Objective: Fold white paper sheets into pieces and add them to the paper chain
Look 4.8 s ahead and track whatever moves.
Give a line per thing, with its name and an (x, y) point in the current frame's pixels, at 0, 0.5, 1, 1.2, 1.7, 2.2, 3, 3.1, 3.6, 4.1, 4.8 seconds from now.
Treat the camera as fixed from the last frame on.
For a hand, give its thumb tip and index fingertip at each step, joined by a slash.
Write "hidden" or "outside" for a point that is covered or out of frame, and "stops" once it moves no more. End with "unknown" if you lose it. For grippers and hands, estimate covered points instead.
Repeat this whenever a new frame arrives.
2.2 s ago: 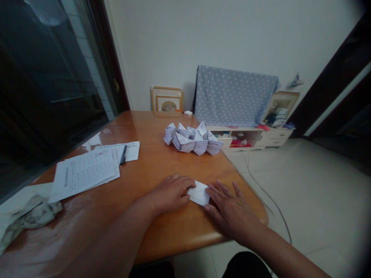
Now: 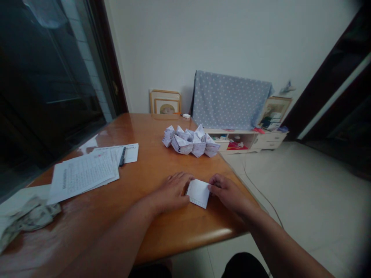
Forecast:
folded white paper: (199, 193) (194, 197) (196, 201) (197, 202) stops
left hand: (188, 197)/(196, 182) (181, 190)/(183, 187) (186, 196)/(191, 199) (187, 203)/(193, 202) (189, 205)/(192, 204) (192, 198)/(190, 200) (191, 192)/(185, 196) (191, 192)/(185, 195) (186, 189)/(184, 193) (194, 197)/(204, 199) (194, 197)/(204, 199)
right hand: (210, 186)/(211, 187) (206, 189)/(199, 186) (208, 210)/(201, 205) (210, 211)/(203, 206) (210, 208)/(204, 207) (210, 198)/(211, 204) (208, 195)/(210, 199) (208, 195)/(211, 199) (207, 195)/(211, 199) (207, 195)/(211, 199) (214, 209)/(207, 199)

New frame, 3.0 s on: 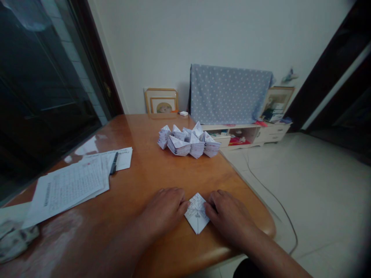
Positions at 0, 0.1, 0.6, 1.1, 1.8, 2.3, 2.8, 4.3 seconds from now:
left hand: (190, 203)/(182, 207) (189, 202)/(182, 206) (184, 199)/(181, 204) (192, 209)/(205, 211) (193, 209)/(204, 210) (192, 209)/(203, 210) (187, 208)/(202, 206) (187, 207)/(194, 201)
right hand: (209, 204)/(212, 208) (209, 204)/(212, 208) (208, 204)/(213, 208) (208, 204)/(213, 208) (217, 223)/(208, 210) (208, 226)/(200, 212) (199, 230)/(196, 218) (191, 247)/(186, 216)

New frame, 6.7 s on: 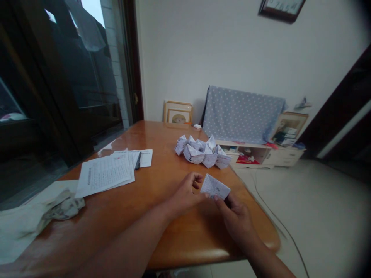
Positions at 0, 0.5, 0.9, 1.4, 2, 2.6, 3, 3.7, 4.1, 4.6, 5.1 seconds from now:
folded white paper: (214, 188) (213, 211) (212, 211) (212, 208) (212, 207) (212, 208) (213, 208) stops
left hand: (209, 196)/(205, 181) (201, 209)/(208, 209) (204, 218)/(203, 215) (206, 208)/(201, 213) (207, 207)/(200, 209) (207, 208)/(201, 206) (208, 207)/(215, 204) stops
right hand: (218, 198)/(214, 194) (226, 217)/(219, 212) (227, 223)/(222, 220) (221, 209)/(225, 214) (222, 210)/(225, 215) (223, 211)/(225, 212) (225, 211)/(225, 213) (229, 216)/(221, 208) (222, 226)/(216, 214) (233, 226)/(225, 215) (234, 226)/(227, 215)

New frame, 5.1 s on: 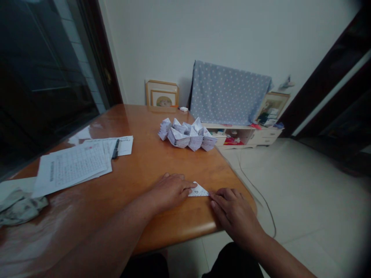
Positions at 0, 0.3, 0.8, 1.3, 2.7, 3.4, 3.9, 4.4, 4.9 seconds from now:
folded white paper: (198, 191) (196, 190) (193, 190) (192, 189) (196, 191) (184, 168) (173, 160) stops
left hand: (192, 190)/(198, 186) (192, 191)/(198, 187) (189, 189)/(197, 186) (189, 188)/(197, 187) (195, 196)/(197, 190) (180, 170)/(183, 175) (169, 165)/(174, 163) (168, 161)/(172, 158) (169, 158)/(172, 154)
right hand: (216, 204)/(209, 195) (203, 206)/(197, 197) (192, 210)/(189, 199) (186, 211)/(185, 202) (205, 200)/(199, 189) (187, 164)/(187, 156) (175, 162)/(171, 162) (174, 160)/(173, 156) (176, 159)/(171, 158)

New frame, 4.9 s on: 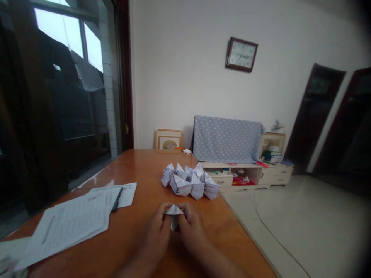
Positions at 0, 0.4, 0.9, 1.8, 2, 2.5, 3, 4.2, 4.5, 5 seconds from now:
left hand: (170, 213)/(174, 207) (173, 210)/(175, 206) (170, 212)/(173, 206) (175, 210)/(177, 214) (174, 210)/(175, 214) (172, 207)/(173, 212) (172, 208)/(173, 212) (170, 207)/(170, 211) stops
right hand: (178, 213)/(174, 212) (177, 213)/(174, 208) (181, 207)/(176, 216) (179, 213)/(181, 220) (177, 213)/(178, 221) (172, 219)/(172, 228) (170, 223)/(168, 229) (169, 225)/(168, 233) (168, 223)/(169, 233) (183, 211)/(182, 215)

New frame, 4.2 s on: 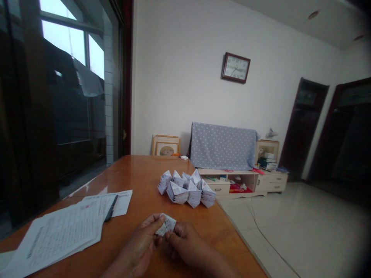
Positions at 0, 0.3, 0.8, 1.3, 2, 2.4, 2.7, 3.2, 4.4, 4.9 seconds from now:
folded white paper: (166, 225) (165, 224) (166, 224) (170, 229) (172, 228) (171, 219) (171, 215) (173, 212) (170, 218) (169, 219)
left hand: (166, 216)/(166, 220) (167, 217)/(165, 219) (167, 216)/(166, 219) (174, 221)/(170, 223) (171, 218)/(168, 222) (161, 212)/(159, 215) (157, 212)/(155, 215) (158, 210)/(158, 212) (168, 215)/(166, 213) (165, 217)/(164, 214)
right hand: (165, 235)/(164, 244) (165, 233)/(165, 243) (180, 219)/(179, 224) (175, 223)/(173, 228) (176, 219)/(175, 225) (183, 211)/(182, 217) (188, 207)/(186, 212) (189, 206)/(187, 211) (178, 216)/(176, 224) (175, 221)/(173, 229)

